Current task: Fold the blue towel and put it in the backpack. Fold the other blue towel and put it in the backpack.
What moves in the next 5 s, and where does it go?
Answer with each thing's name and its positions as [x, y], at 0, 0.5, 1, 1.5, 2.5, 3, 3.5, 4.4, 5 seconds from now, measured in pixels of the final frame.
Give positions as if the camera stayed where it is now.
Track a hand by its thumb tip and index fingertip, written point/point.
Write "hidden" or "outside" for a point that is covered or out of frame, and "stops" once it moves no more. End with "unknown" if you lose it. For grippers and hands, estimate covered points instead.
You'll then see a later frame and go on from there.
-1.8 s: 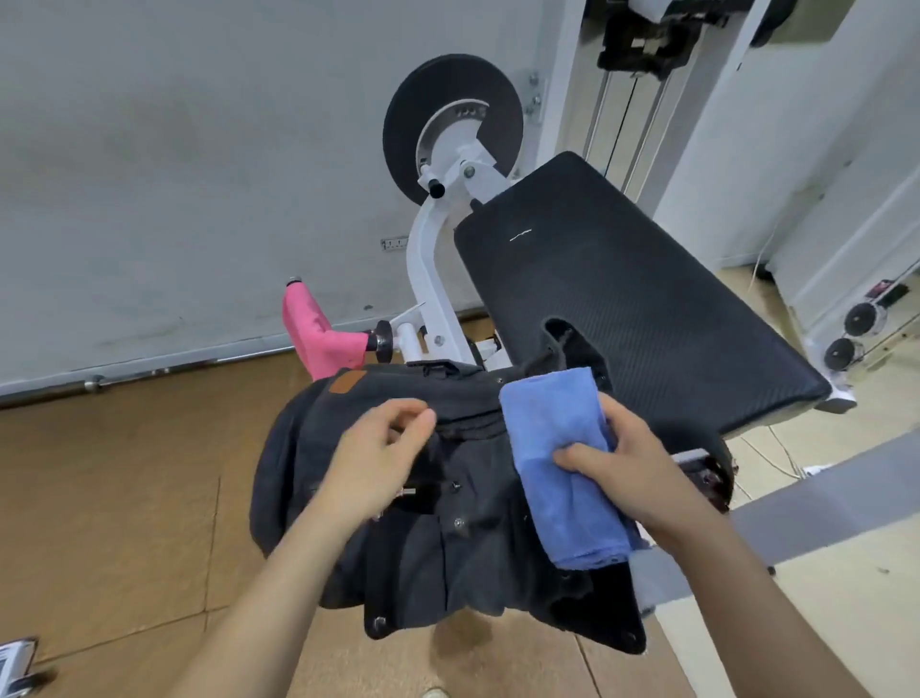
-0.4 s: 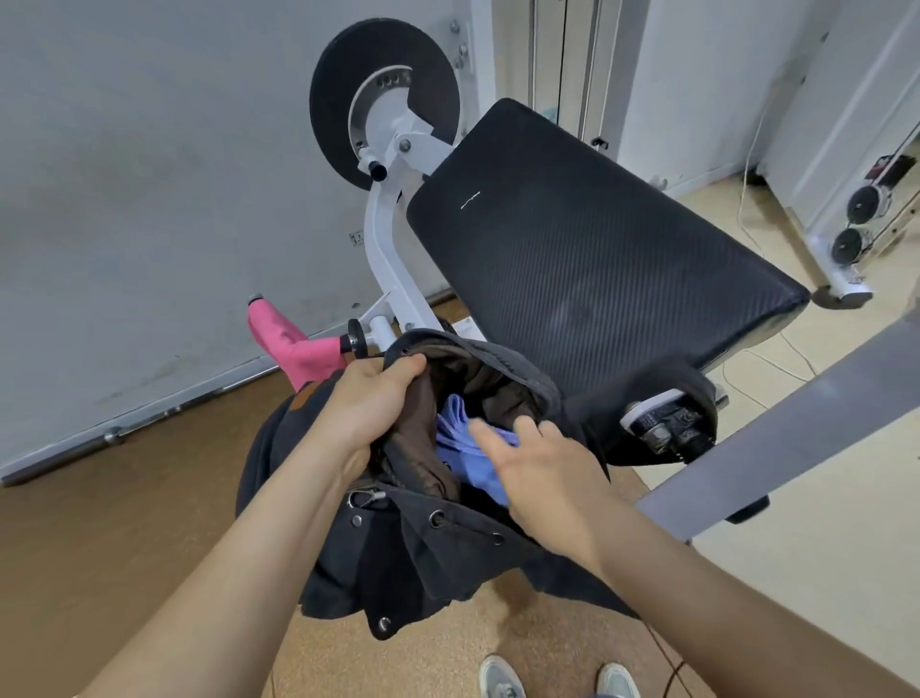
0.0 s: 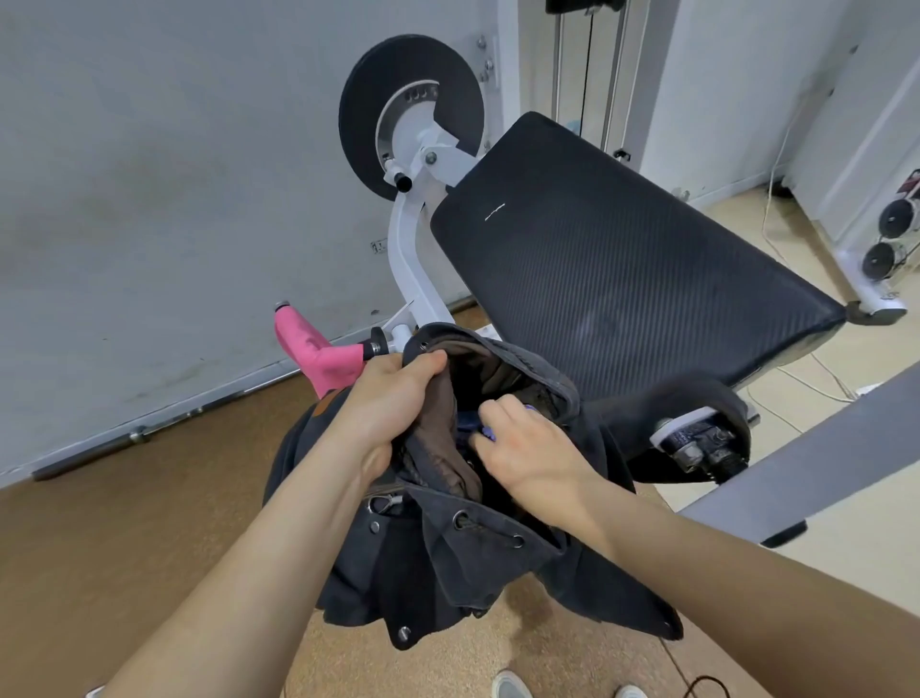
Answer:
dark canvas backpack: [438, 504] [440, 506] [468, 527] [581, 574] [540, 545] [519, 544] stops
blue towel: hidden hidden hidden [372, 474] [372, 474] [372, 474] [375, 462] [430, 498] [377, 611]
left hand: [445, 355]/[454, 374] [451, 358]/[460, 376] [571, 415]/[602, 422] [573, 439]/[588, 428] [451, 479]/[448, 520] [375, 491]/[393, 476] [316, 474]/[323, 455] [374, 518]/[369, 483] [238, 559]/[245, 564]
right hand: [502, 455]/[497, 448] [514, 456]/[513, 457] [575, 365]/[584, 316] [486, 369]/[485, 389] [498, 398]/[482, 395] [418, 436]/[412, 436] [354, 495]/[350, 474] [396, 419]/[381, 426] [389, 450]/[402, 433]

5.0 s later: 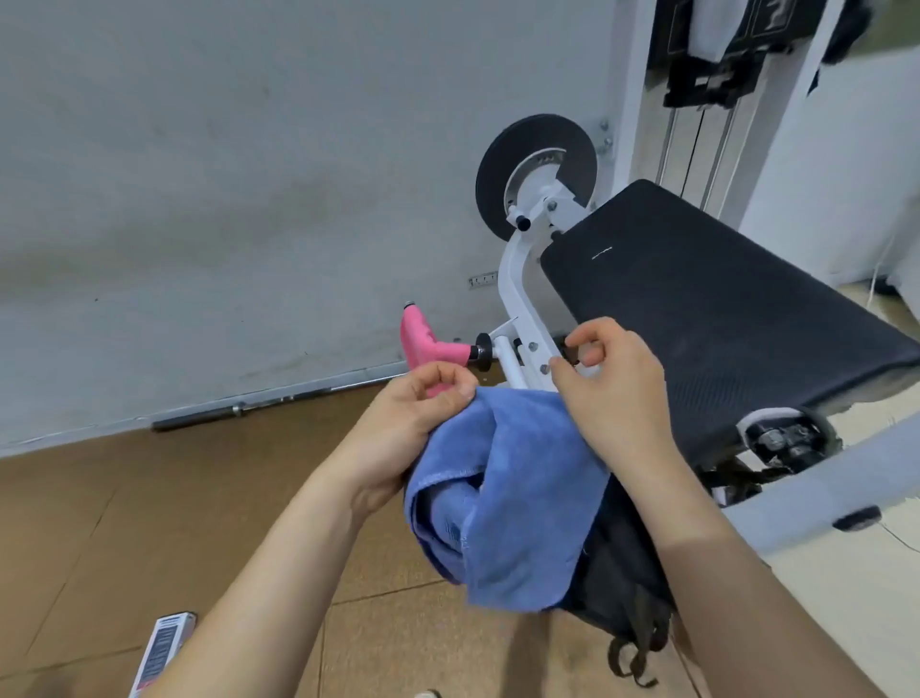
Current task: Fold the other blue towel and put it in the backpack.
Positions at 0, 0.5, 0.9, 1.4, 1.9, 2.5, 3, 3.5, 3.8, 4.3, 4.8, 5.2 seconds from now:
blue towel: [506, 496] [283, 435] [273, 383] [413, 298] [520, 280] [563, 330] [637, 323] [640, 318] [641, 314] [641, 304] [646, 310] [656, 314]
left hand: [473, 386]/[475, 391] [237, 310]/[240, 311] [253, 301]/[248, 314] [382, 197]/[386, 198] [461, 232]/[467, 231] [548, 213]/[562, 217] [616, 193]/[627, 195] [630, 176]/[642, 174] [662, 243]/[680, 242] [678, 236]/[709, 226] [758, 260]/[755, 262] [740, 251]/[762, 246]
right hand: [557, 356]/[567, 347] [256, 344]/[244, 338] [271, 279]/[268, 284] [424, 274]/[433, 281] [546, 257]/[535, 258] [613, 287]/[618, 298] [742, 266]/[752, 281] [754, 251]/[767, 274] [748, 251]/[753, 272] [725, 270]/[724, 283] [822, 305]/[824, 309] [849, 325]/[906, 311]

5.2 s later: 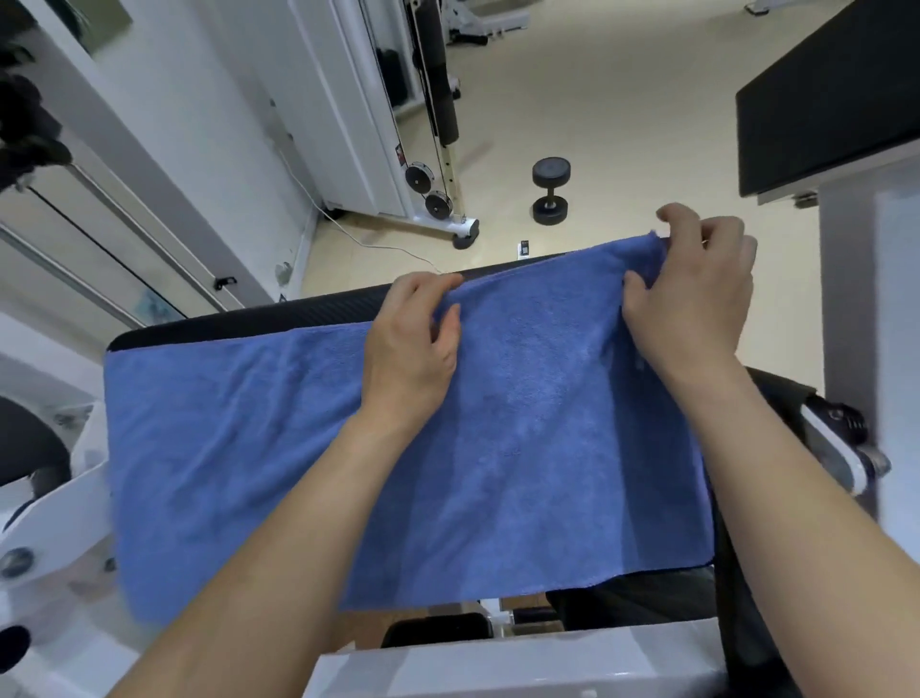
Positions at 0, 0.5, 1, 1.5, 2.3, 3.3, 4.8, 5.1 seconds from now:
blue towel: [424, 446] [419, 453] [392, 446] [387, 443] [365, 438] [356, 447] [225, 476] [206, 476]
left hand: [448, 307]/[458, 279] [172, 380]/[178, 352] [109, 349]/[117, 346] [224, 403]/[213, 362] [594, 611]/[607, 598] [597, 518]/[596, 480] [90, 596]/[113, 591] [162, 610]/[134, 612]
right hand: [646, 274]/[662, 221] [398, 327]/[402, 309] [392, 296]/[382, 286] [368, 313]/[370, 284] [648, 474]/[676, 411] [588, 265]/[594, 270] [85, 384]/[93, 373] [241, 334]/[241, 297]

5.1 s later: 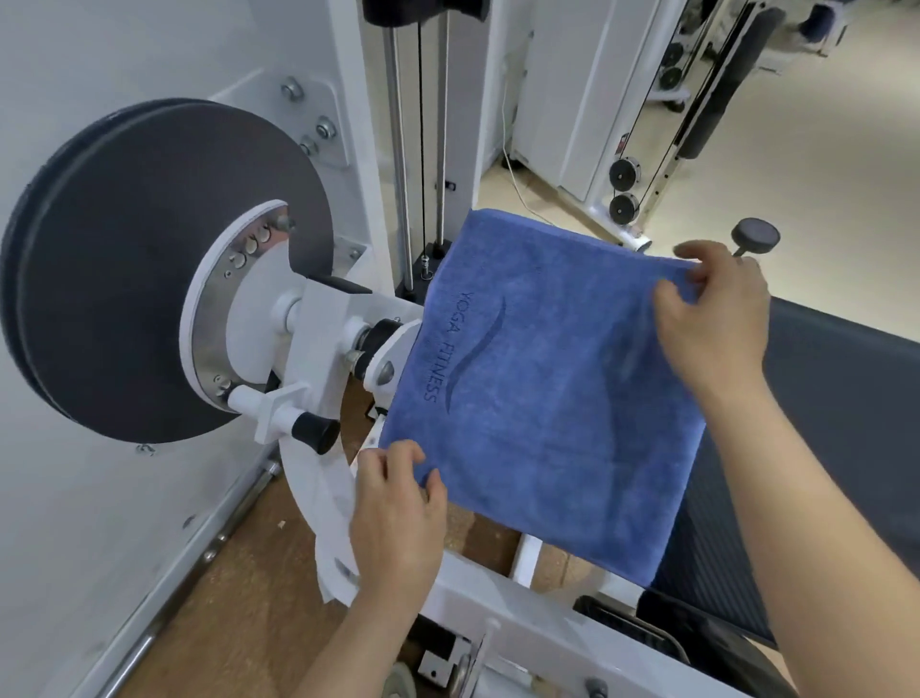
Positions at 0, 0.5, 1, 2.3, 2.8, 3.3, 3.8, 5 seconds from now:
blue towel: [553, 389] [559, 384] [717, 470] [754, 494] [747, 489] [746, 490] [740, 457] [738, 468]
left hand: [436, 474]/[422, 464] [669, 578]/[655, 543] [867, 696]/[845, 693] [640, 314]/[637, 300] [635, 288]/[636, 281] [630, 311]/[631, 294] [604, 287]/[594, 266] [547, 548]/[546, 541]
right hand: [675, 283]/[679, 246] [731, 297]/[732, 294] outside outside outside outside outside [890, 651]/outside

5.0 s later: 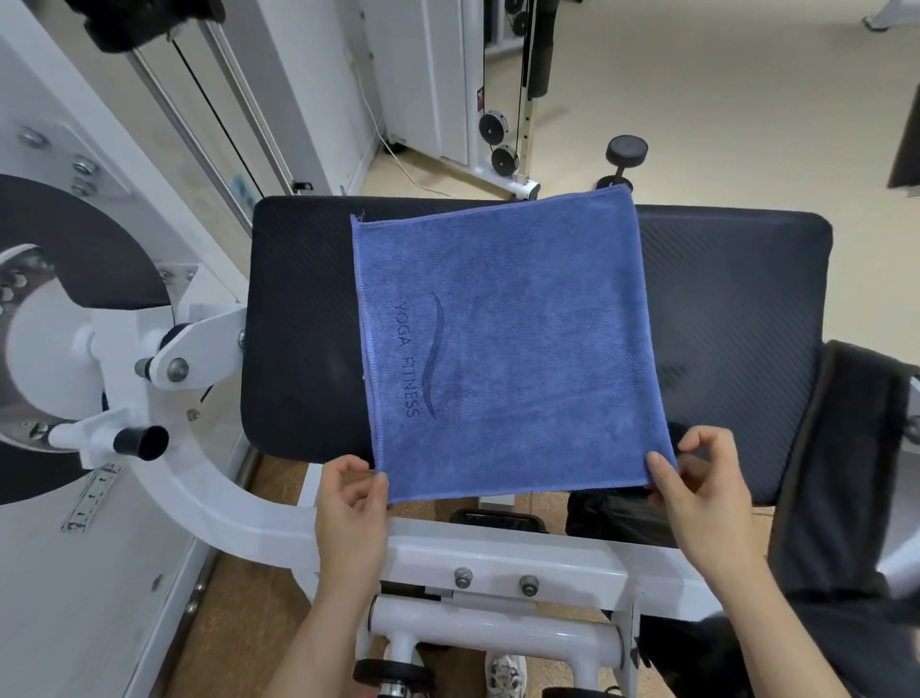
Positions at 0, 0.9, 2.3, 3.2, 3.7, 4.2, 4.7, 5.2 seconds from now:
blue towel: [510, 353] [496, 312] [496, 287] [450, 327] [440, 339] [442, 355] [427, 373] [449, 335]
left hand: [382, 473]/[374, 467] [336, 345]/[347, 338] [365, 228]/[368, 224] [364, 409]/[355, 423] [354, 423]/[350, 403] [368, 514]/[376, 437] [409, 491]/[417, 482] [427, 317]/[420, 331]
right hand: [652, 457]/[678, 454] [666, 319]/[665, 328] [628, 206]/[618, 206] [466, 215]/[420, 162] [451, 440]/[444, 446] [452, 466]/[465, 463] [436, 400]/[431, 343] [485, 315]/[457, 328]

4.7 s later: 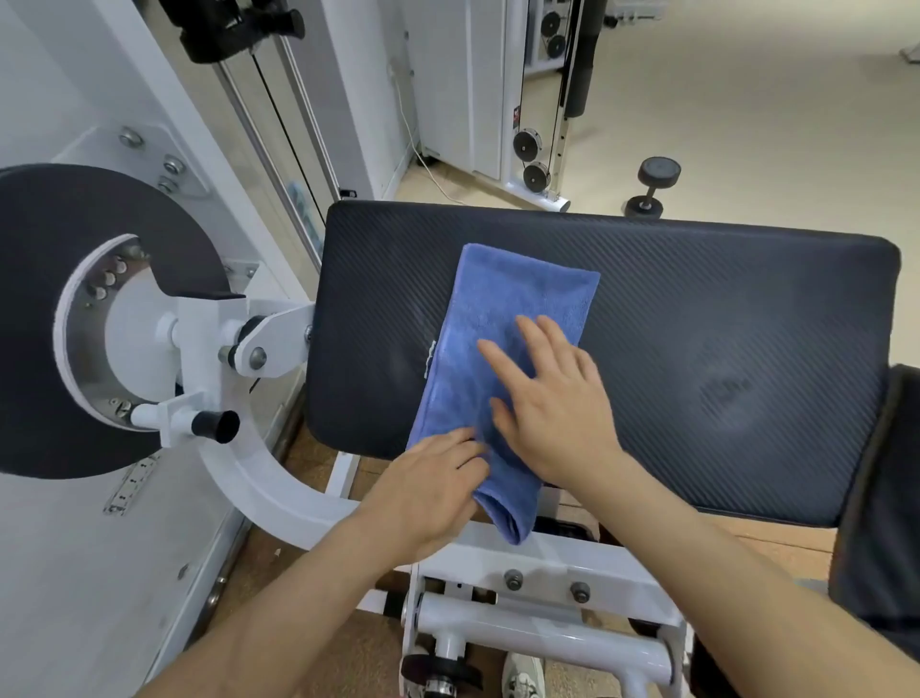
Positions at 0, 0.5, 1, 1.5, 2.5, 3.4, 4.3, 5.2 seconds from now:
blue towel: [492, 374] [521, 337] [513, 334] [517, 334] [553, 280] [542, 320] [550, 344] [595, 481]
left hand: [471, 488]/[475, 481] [501, 319]/[493, 332] [502, 284]/[501, 284] [509, 268]/[494, 247] [522, 317]/[515, 306] [514, 319]/[501, 323] [510, 363]/[510, 313] [597, 626]/[591, 532]
right hand: [499, 401]/[496, 345] [555, 320]/[530, 331] [572, 301]/[569, 299] [569, 288]/[586, 270] [593, 336]/[577, 319] [589, 319]/[583, 315] [594, 364]/[599, 327] [577, 480]/[576, 455]

